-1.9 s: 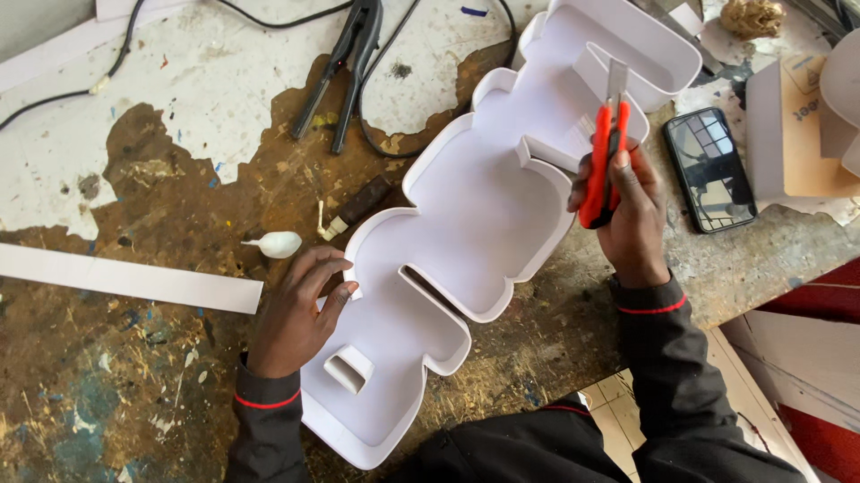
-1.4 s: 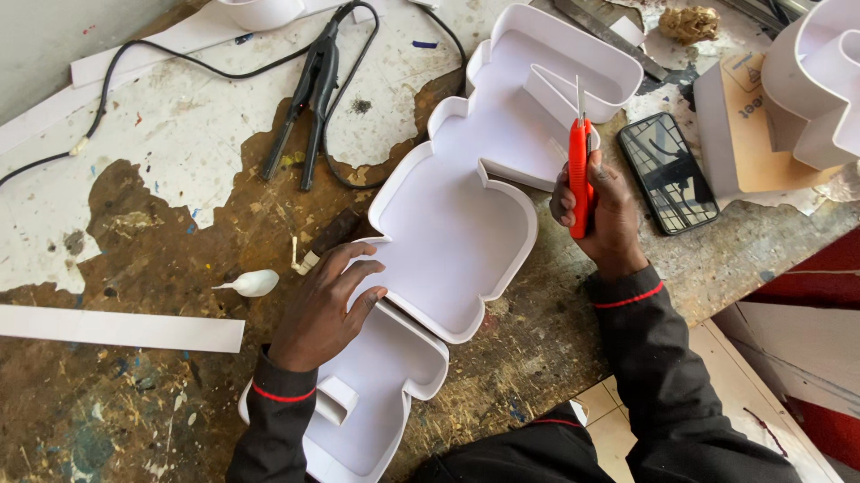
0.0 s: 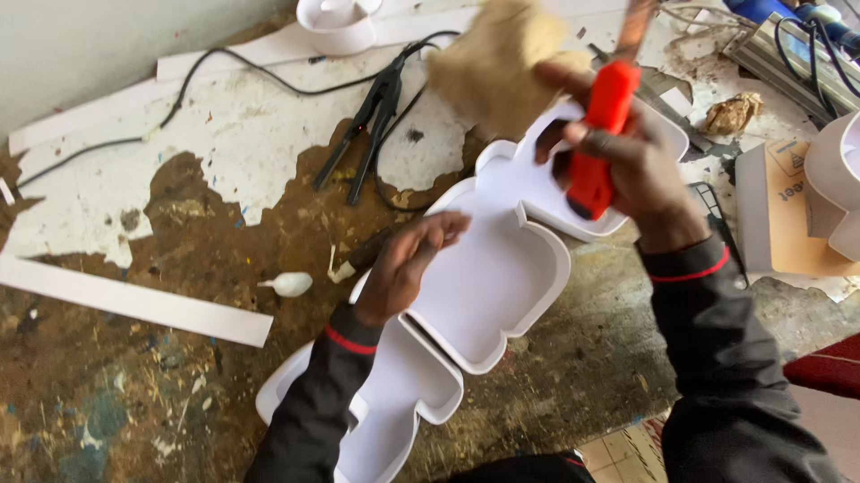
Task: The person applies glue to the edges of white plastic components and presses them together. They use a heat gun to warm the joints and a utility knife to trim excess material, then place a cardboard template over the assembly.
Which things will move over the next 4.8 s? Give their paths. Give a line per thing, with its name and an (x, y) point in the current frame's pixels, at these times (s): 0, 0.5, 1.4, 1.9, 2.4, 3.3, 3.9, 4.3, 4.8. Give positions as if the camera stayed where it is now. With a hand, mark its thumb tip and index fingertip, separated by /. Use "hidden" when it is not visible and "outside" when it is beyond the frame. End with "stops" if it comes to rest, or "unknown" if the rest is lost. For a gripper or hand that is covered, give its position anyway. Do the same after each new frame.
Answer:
red utility knife: (606, 121) (447, 199) (481, 270) (446, 269) (447, 297) (452, 240) (685, 133) (604, 133) (518, 186)
tan cloth rag: (504, 64) (328, 221) (318, 263) (298, 310) (305, 263) (360, 272) (774, 35) (727, 65) (727, 65)
left hand: (432, 233)/(460, 213) (404, 192)/(413, 167) (384, 205)/(398, 192) (416, 232)/(424, 221) (364, 185)/(373, 178) (399, 301)/(398, 256) (401, 344)/(409, 311) (404, 347)/(409, 316) (452, 386)/(452, 320)
right hand: (562, 134)/(540, 74) (440, 222)/(450, 196) (456, 277)/(467, 227) (411, 275)/(422, 261) (421, 300)/(426, 281) (425, 245)/(431, 231) (708, 87)/(705, 87) (617, 105)/(608, 93) (528, 162)/(501, 171)

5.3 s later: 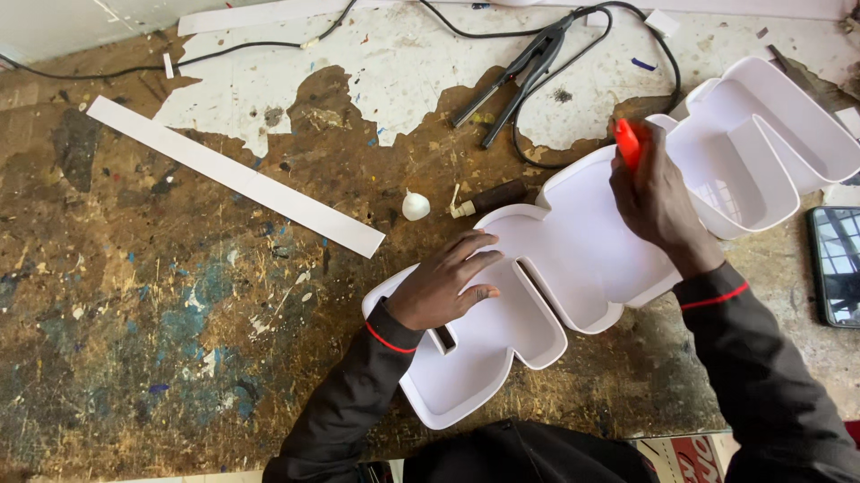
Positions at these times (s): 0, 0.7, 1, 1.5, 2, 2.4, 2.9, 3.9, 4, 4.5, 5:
red utility knife: (629, 148) (603, 97) stops
large white acrylic letter sign with tan backing: (602, 241) (608, 235) (606, 237) (600, 224) (595, 228) (598, 222) (612, 214) (639, 144) (636, 139) (599, 170) (579, 199)
left hand: (501, 288)/(504, 254) (464, 268)/(475, 227) (468, 245)/(462, 226) (464, 247)/(458, 241) (457, 234)/(456, 240) (406, 253)/(411, 228) (387, 238)/(400, 228) (433, 286)/(423, 250) (430, 283)/(416, 244) (380, 307)/(365, 262) (371, 306)/(361, 270)
right hand: (616, 160)/(623, 122) (572, 166)/(572, 144) (572, 168)/(577, 144) (598, 223)/(595, 205) (593, 279)/(588, 260) (576, 325)/(579, 288) (594, 283)/(625, 268) (725, 144)/(741, 137) (735, 142)/(745, 133) (763, 149)/(739, 133) (726, 184)/(716, 169)

